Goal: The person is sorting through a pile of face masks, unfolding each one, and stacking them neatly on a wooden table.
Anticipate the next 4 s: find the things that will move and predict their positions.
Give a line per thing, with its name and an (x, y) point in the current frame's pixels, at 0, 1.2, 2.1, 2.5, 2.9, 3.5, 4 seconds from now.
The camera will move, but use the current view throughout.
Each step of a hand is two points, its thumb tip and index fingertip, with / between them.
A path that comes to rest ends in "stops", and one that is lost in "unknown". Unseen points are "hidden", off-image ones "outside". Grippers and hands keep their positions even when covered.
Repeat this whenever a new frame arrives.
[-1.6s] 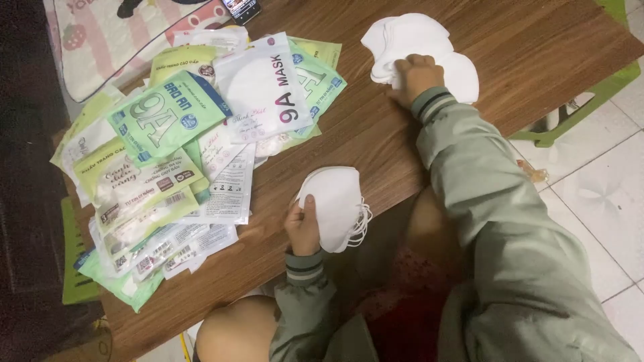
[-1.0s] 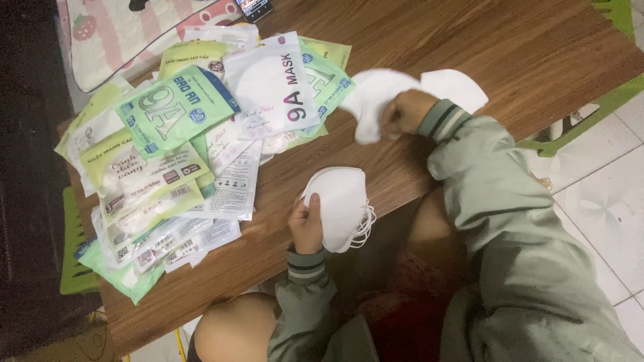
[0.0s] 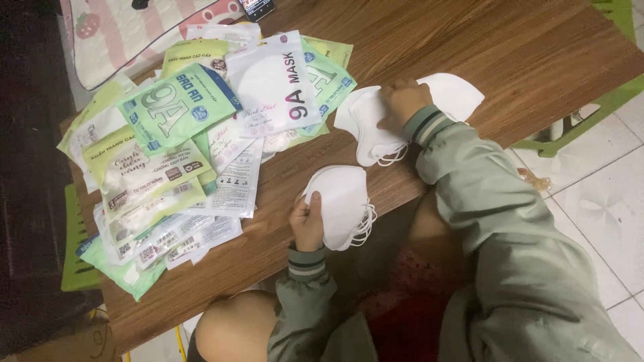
white folded face mask: (377, 126) (364, 143) (345, 205) (347, 206) (347, 206) hidden hidden
white folded face mask: hidden hidden (390, 116) (382, 127) (381, 127) (360, 168) (344, 201)
left hand: (317, 194)/(323, 193) (315, 191)/(324, 191) (319, 193)/(329, 195) (323, 194)/(333, 194) (323, 194)/(331, 195) (308, 192)/(311, 187) (314, 193)/(328, 205)
right hand: (380, 122)/(384, 92) (360, 124)/(358, 120) (329, 171)/(331, 169) (370, 129)/(374, 93) (380, 119)/(380, 91) (355, 136)/(349, 132) (331, 173)/(327, 165)

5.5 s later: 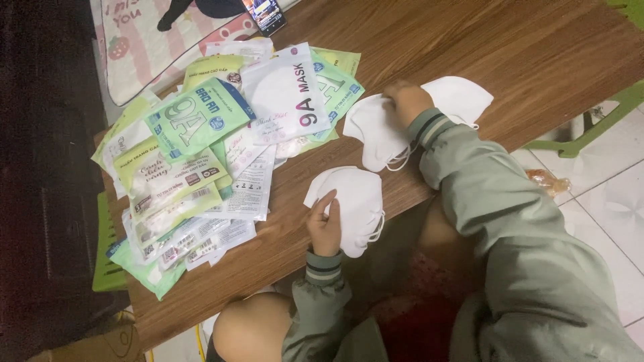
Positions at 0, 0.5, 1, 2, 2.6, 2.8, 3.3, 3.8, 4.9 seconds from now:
white folded face mask: (380, 131) (354, 193) (353, 206) (354, 209) hidden hidden hidden hidden hidden
white folded face mask: hidden (384, 124) (384, 124) (362, 139) (355, 206) stops
white folded face mask: hidden hidden hidden hidden (392, 119) (392, 119) (380, 131) stops
left hand: (334, 201)/(335, 191) (308, 202)/(326, 197) (326, 196)/(336, 198) (325, 196)/(334, 196) (328, 195)/(337, 198) (332, 198)/(336, 194) (336, 203)/(336, 195) stops
right hand: (386, 101)/(383, 96) (350, 160)/(340, 154) (362, 129)/(362, 114) (366, 110)/(363, 106) (341, 182)/(331, 174) (348, 144)/(348, 138) (376, 130)/(390, 97) (383, 119)/(387, 97) (382, 107)/(382, 104)

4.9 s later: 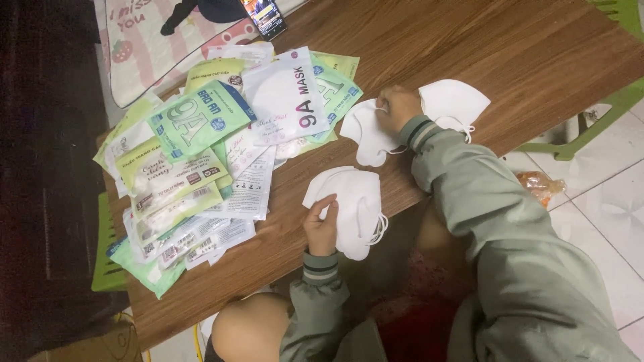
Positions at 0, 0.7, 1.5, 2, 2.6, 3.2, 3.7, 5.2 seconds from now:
stack of white face masks: (349, 213) (338, 209) (328, 205) (328, 205) (328, 205) (328, 205) (325, 195) (339, 163)
white folded face mask: (353, 207) (340, 204) (330, 198) (323, 194) (323, 194) (326, 191) (327, 188) (356, 153)
white folded face mask: (374, 131) (362, 158) (311, 181) (282, 172) (297, 144) (283, 147) (268, 149) (290, 158)
white folded face mask: hidden hidden (364, 127) (358, 134) (344, 127) (324, 161) (275, 145) (295, 157)
left hand: (335, 202)/(335, 195) (330, 190)/(331, 184) (295, 160)/(302, 157) (270, 162)/(278, 156) (285, 146)/(292, 141) (304, 143)/(314, 144) (254, 143)/(263, 135) (270, 153)/(277, 148)
right hand: (380, 110)/(380, 106) (368, 121)/(371, 119) (310, 147)/(310, 145) (352, 129)/(353, 96) (345, 114)/(351, 99) (322, 151)/(326, 137) (318, 156)/(322, 142) (348, 149)/(350, 119)

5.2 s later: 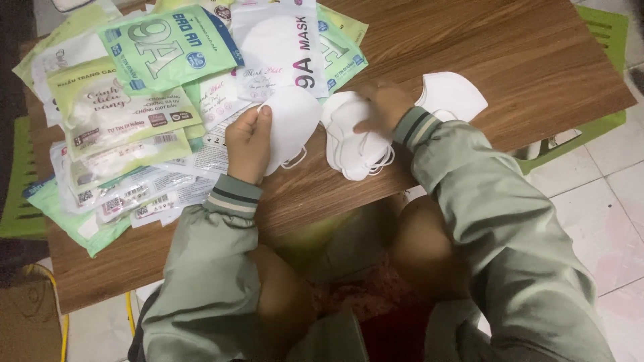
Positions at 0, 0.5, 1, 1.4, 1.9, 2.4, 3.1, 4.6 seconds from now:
white folded face mask: hidden hidden hidden hidden (354, 135) (355, 135) (355, 135) (311, 139)
white folded face mask: (357, 133) (352, 120) (328, 124) (312, 139) (294, 128) (295, 130) (294, 128) hidden
left hand: (260, 112)/(269, 108) (265, 108)/(271, 127) (273, 111)/(280, 124) (289, 115)/(295, 114) (269, 110)/(275, 108) (270, 110)/(276, 108) (268, 110)/(274, 107) (285, 115)/(290, 114)
right hand: (352, 126)/(358, 94) (359, 84)/(360, 79) (344, 95)/(345, 93) (321, 111)/(318, 107) (345, 123)/(348, 92) (354, 118)/(355, 97) (345, 126)/(347, 98) (317, 112)/(317, 108)

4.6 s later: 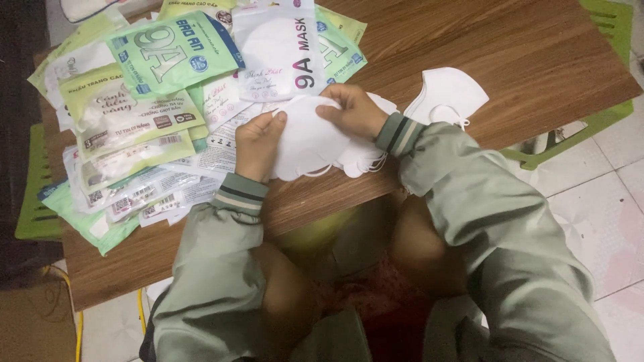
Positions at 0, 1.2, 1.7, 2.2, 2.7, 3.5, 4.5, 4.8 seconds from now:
white folded face mask: hidden (355, 133) (355, 133) (355, 131) (347, 126) (348, 128) (302, 141) (300, 141)
white folded face mask: (310, 137) (293, 131) (296, 133) (295, 132) (288, 130) (287, 130) hidden hidden
left hand: (284, 114)/(289, 113) (278, 126)/(287, 114) (281, 124)/(292, 113) (283, 123)/(291, 112) (281, 123)/(287, 111) (281, 119)/(285, 112) (295, 125)/(299, 125) (288, 125)/(291, 124)
right hand: (316, 111)/(315, 107) (344, 124)/(346, 104) (344, 128)/(347, 84) (347, 127)/(351, 81) (352, 99)/(349, 87) (341, 93)/(340, 88) (308, 118)/(296, 102) (321, 242)/(302, 222)

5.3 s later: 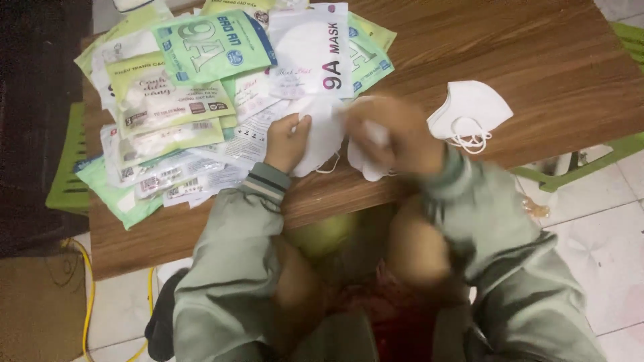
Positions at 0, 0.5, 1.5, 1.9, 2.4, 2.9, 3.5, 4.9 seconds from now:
white folded face mask: (379, 138) (378, 139) (378, 133) (373, 131) (373, 131) (361, 142) (335, 142) (321, 136)
left hand: (303, 119)/(308, 119) (302, 122)/(306, 122) (293, 115)/(299, 114) (297, 113)/(303, 114) (297, 116)/(302, 115) (298, 117)/(303, 119) (312, 122)/(320, 126) (304, 119)/(310, 121)
right hand: (355, 136)/(345, 110) (368, 133)/(377, 108) (378, 105)/(374, 95) (368, 134)/(370, 111) (369, 134)/(373, 114) (354, 125)/(350, 117) (335, 120)/(336, 111) (365, 130)/(371, 110)

